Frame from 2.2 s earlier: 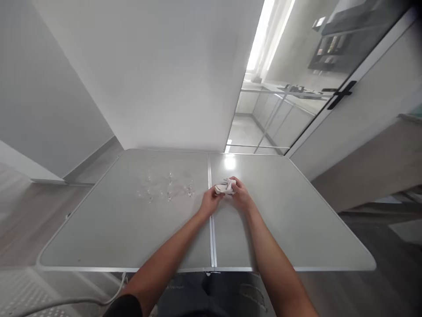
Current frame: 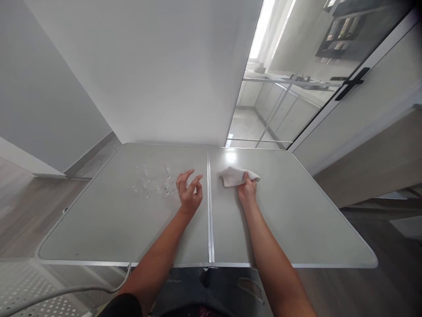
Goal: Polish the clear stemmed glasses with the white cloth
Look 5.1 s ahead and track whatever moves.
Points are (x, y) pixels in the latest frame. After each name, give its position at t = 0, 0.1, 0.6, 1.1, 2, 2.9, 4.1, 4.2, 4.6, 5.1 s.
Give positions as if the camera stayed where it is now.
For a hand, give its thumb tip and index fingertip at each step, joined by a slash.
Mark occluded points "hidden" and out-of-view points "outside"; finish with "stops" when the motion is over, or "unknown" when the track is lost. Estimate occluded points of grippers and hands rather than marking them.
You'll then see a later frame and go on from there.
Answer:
white cloth: (236, 177) (235, 179) (244, 172) (221, 180) hidden (230, 181) (227, 179) (232, 177) (224, 180) (223, 186)
clear stemmed glass: (186, 183) (186, 182) (197, 177) (216, 184) (220, 188) (221, 186) (217, 181) (218, 179) (218, 186) (219, 181)
left hand: (198, 183)/(201, 177) (195, 178)/(193, 170) (205, 179)/(195, 170) (210, 189)/(215, 176) (220, 194)/(217, 181) (221, 194)/(218, 181) (218, 186)/(216, 194) (217, 186)/(216, 193) (219, 196)/(217, 198) (218, 188)/(214, 195)
right hand: (246, 173)/(247, 173) (246, 172)/(247, 173) (247, 172)/(248, 170) (220, 183)/(219, 174) unknown

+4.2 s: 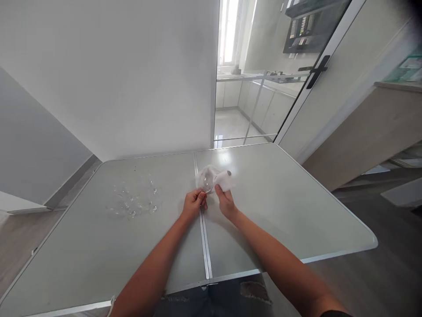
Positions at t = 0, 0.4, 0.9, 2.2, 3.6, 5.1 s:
white cloth: (218, 180) (210, 184) (210, 190) hidden (206, 195) (211, 202)
clear stemmed glass: (206, 183) (208, 191) (207, 186) (202, 185) (195, 188) (196, 189)
left hand: (204, 191)/(205, 199) (210, 202)/(208, 204) (205, 193)/(202, 202) (202, 190)/(203, 194) (196, 187)/(196, 181) (197, 189)/(196, 181)
right hand: (214, 186)/(206, 185) (209, 193)/(210, 196) (219, 177)/(214, 178) unknown

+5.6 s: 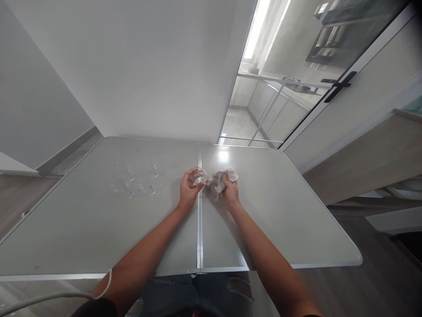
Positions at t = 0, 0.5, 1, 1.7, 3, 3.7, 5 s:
white cloth: (224, 180) (214, 184) (212, 183) (212, 184) (213, 184) (221, 181) (214, 185)
clear stemmed glass: (200, 180) (196, 182) (191, 187) (189, 186) (187, 182) (187, 174) (211, 182)
left hand: (203, 182)/(197, 171) (209, 185)/(202, 174) (207, 183)/(206, 182) (207, 183)/(205, 182) (204, 180)/(203, 181) (198, 176)/(195, 174) (211, 185)/(210, 178)
right hand: (223, 174)/(222, 174) (212, 179)/(210, 176) (213, 179)/(211, 174) (212, 181)/(210, 177) (212, 182)/(211, 177) (225, 178)/(223, 173) (211, 188)/(207, 184)

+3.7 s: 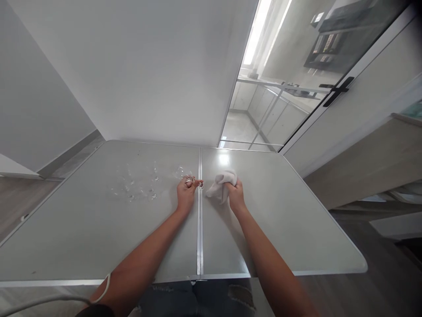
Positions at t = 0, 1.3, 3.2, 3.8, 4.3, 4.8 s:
white cloth: (221, 185) (214, 189) (178, 191) (227, 185) (217, 189) (209, 193)
clear stemmed glass: (187, 178) (211, 185) (236, 170) stops
clear stemmed glass: (148, 190) (148, 190) hidden (199, 181) (205, 184) (194, 180)
left hand: (198, 179)/(195, 178) (211, 189)/(210, 181) unknown
right hand: (225, 182)/(223, 177) (212, 191)/(207, 188) (169, 187)/(173, 188) (238, 170)/(226, 167) (224, 172)/(215, 172) (217, 178)/(213, 180)

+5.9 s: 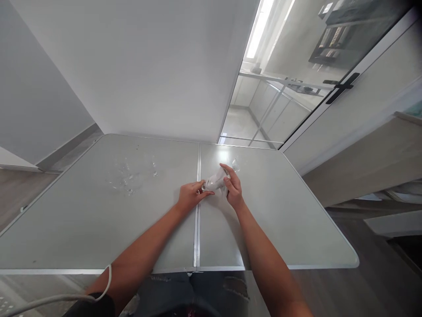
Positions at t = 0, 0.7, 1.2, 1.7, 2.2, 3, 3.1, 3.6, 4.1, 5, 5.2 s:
white cloth: (218, 180) (221, 182) (224, 182) (221, 181) (219, 184) (218, 183) (216, 181) (214, 178) (218, 171) (214, 178) (211, 171)
left hand: (212, 192)/(206, 184) (213, 194)/(206, 184) (212, 193)/(205, 183) (212, 193)/(207, 183) (212, 193)/(207, 183) (212, 190)/(207, 187) (212, 191)/(208, 185) (209, 187)/(208, 192) (205, 180)/(206, 188) (205, 184)/(202, 191) (200, 178)/(199, 185)
right hand: (225, 177)/(220, 165) (228, 176)/(218, 168) (229, 172)/(220, 170) (226, 176)/(216, 172) (224, 176)/(214, 176) (221, 178)/(216, 171) (218, 182)/(215, 173) (224, 169)/(218, 171) (216, 176)/(209, 177) (222, 171)/(210, 172) (207, 181)/(202, 172)

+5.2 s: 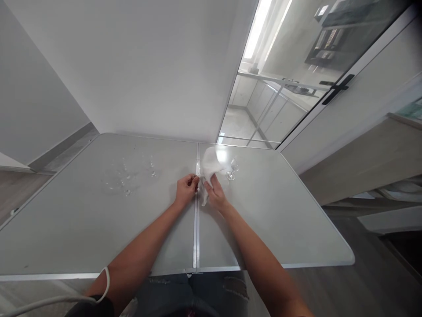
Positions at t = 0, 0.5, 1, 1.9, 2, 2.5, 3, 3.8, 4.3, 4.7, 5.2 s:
white cloth: (210, 171) (205, 173) (208, 174) (203, 189) (203, 192) (201, 197) (200, 198) (200, 195) (212, 197) (200, 194) (209, 180)
clear stemmed glass: (205, 180) (208, 186) (205, 177) (196, 177) (195, 176) (195, 175) (196, 175) (195, 177) (199, 179) (194, 176) (188, 171)
left hand: (199, 178)/(198, 186) (208, 190)/(204, 192) (203, 180)/(204, 186) (197, 176)/(198, 172) (197, 176)/(197, 170) (193, 176)/(197, 169) (193, 177)/(198, 169) (195, 178)/(197, 168) (194, 180)/(200, 171) (196, 177)/(196, 168) (184, 172)/(186, 163)
right hand: (207, 181)/(201, 172) (214, 175)/(211, 178) (214, 173)/(208, 172) (201, 185)/(202, 183) (200, 185)/(201, 187) (199, 187)/(196, 189) (199, 187)/(198, 187) (201, 187)/(201, 188) (204, 189)/(203, 192) (202, 186)/(201, 187) (216, 174)/(213, 169)

